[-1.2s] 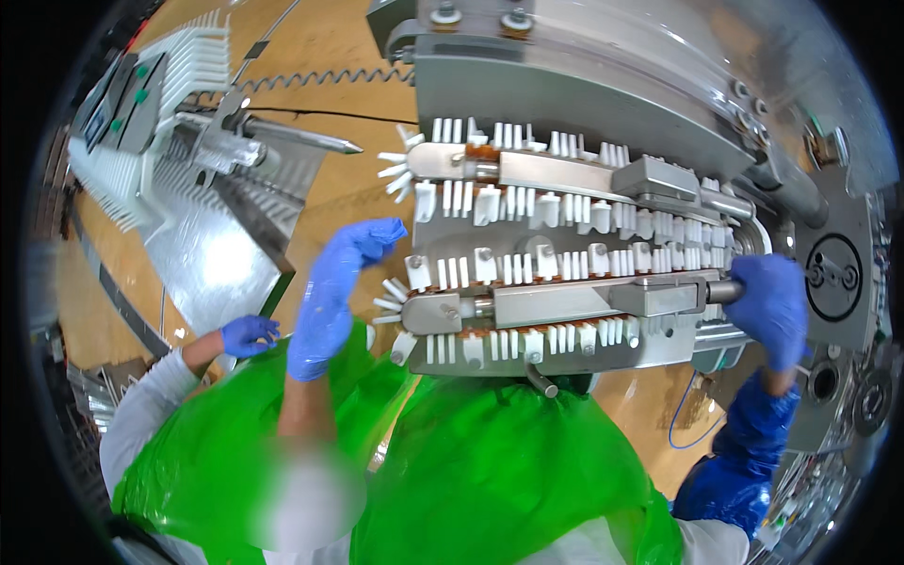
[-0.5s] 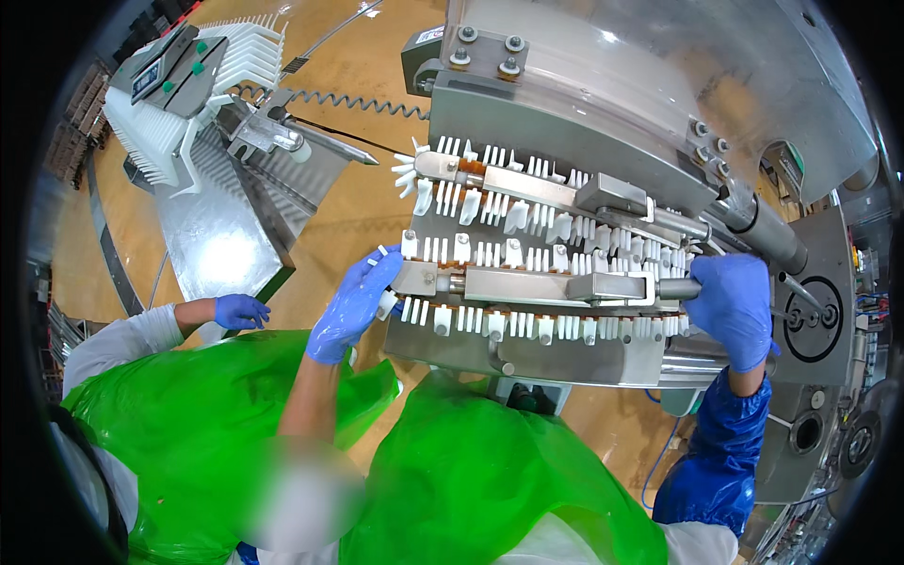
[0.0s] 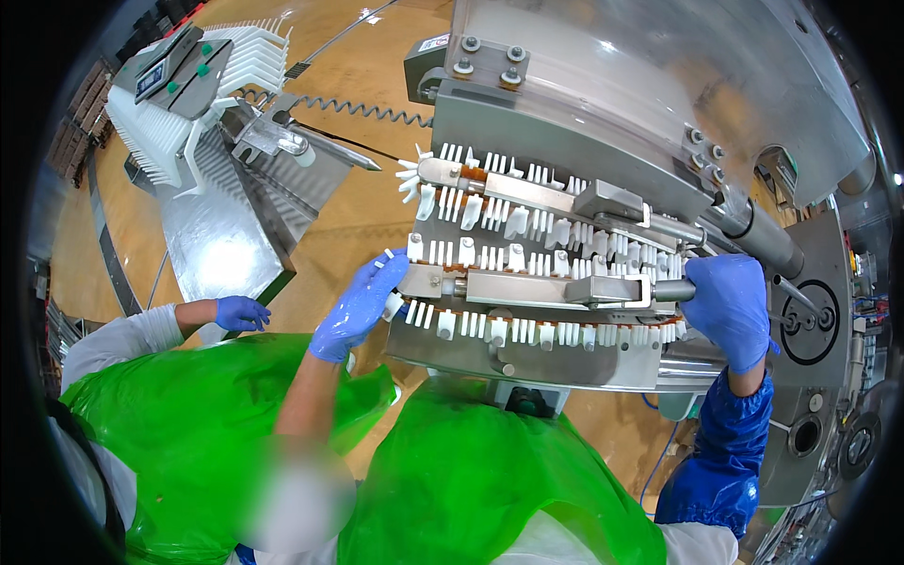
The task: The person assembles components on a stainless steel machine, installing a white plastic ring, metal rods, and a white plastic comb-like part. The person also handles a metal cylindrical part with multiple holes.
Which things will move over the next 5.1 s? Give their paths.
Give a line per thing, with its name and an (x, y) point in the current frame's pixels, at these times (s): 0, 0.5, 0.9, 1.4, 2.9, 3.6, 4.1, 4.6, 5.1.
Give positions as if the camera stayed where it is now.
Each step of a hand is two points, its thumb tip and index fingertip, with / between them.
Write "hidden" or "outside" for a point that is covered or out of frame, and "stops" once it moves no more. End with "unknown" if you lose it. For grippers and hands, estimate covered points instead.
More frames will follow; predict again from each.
conveyor arm with white comb-like chain: (534, 291) (533, 271) (533, 271) (533, 271) hidden hidden hidden hidden hidden
pair of steel feed screws: hidden hidden (710, 518) (710, 518) (710, 518) (710, 517) (705, 516) (718, 539) (720, 542)
left hand: (404, 256)/(419, 251) (334, 219)/(362, 203) (332, 240)/(346, 217) (417, 269)/(414, 244) (654, 433)/(650, 431) (710, 505)/(716, 493) (705, 508)/(705, 497) (726, 529)/(718, 531) (726, 536)/(715, 540)
right hand: (693, 295)/(700, 288) (692, 306)/(699, 276) (692, 412)/(707, 393) (674, 444)/(683, 429) (684, 562)/(680, 564) (708, 510)/(701, 511) (704, 510)/(703, 506) (709, 543)/(712, 538) (710, 544)/(712, 538)

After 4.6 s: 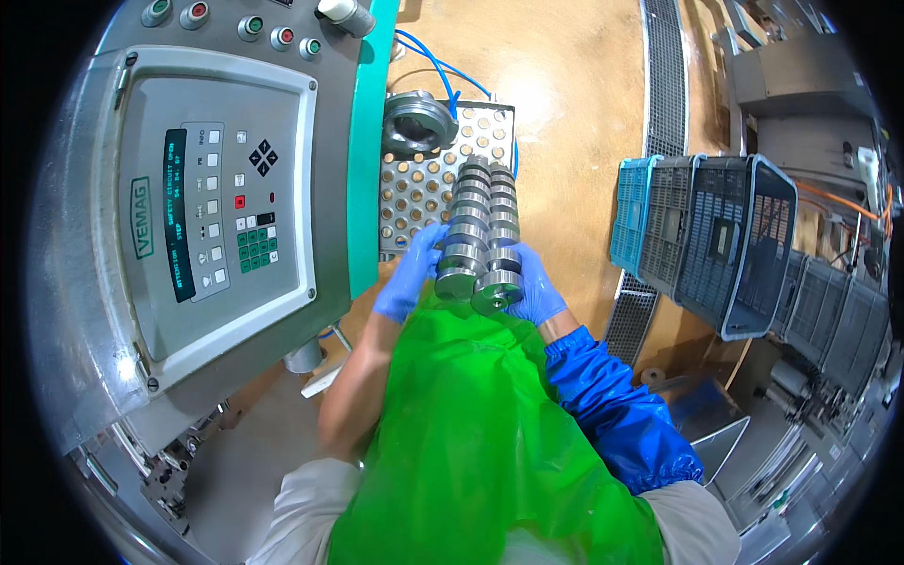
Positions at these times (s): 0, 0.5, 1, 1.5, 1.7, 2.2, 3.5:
pair of steel feed screws: (483, 230) (497, 214) (490, 214) (480, 235) (488, 268) (370, 429) (262, 437)
left hand: (438, 229)/(458, 231) (442, 281)/(481, 262) (455, 281)/(474, 272) (438, 337)/(455, 320) (423, 360)/(446, 338) (358, 450)/(366, 433) (296, 470)/(308, 452)
right hand: (504, 245)/(485, 245) (502, 254)/(478, 258) (514, 197)/(480, 211) (485, 188)/(464, 190) (503, 206)/(480, 196) (333, 411)/(313, 405) (208, 423)/(199, 415)

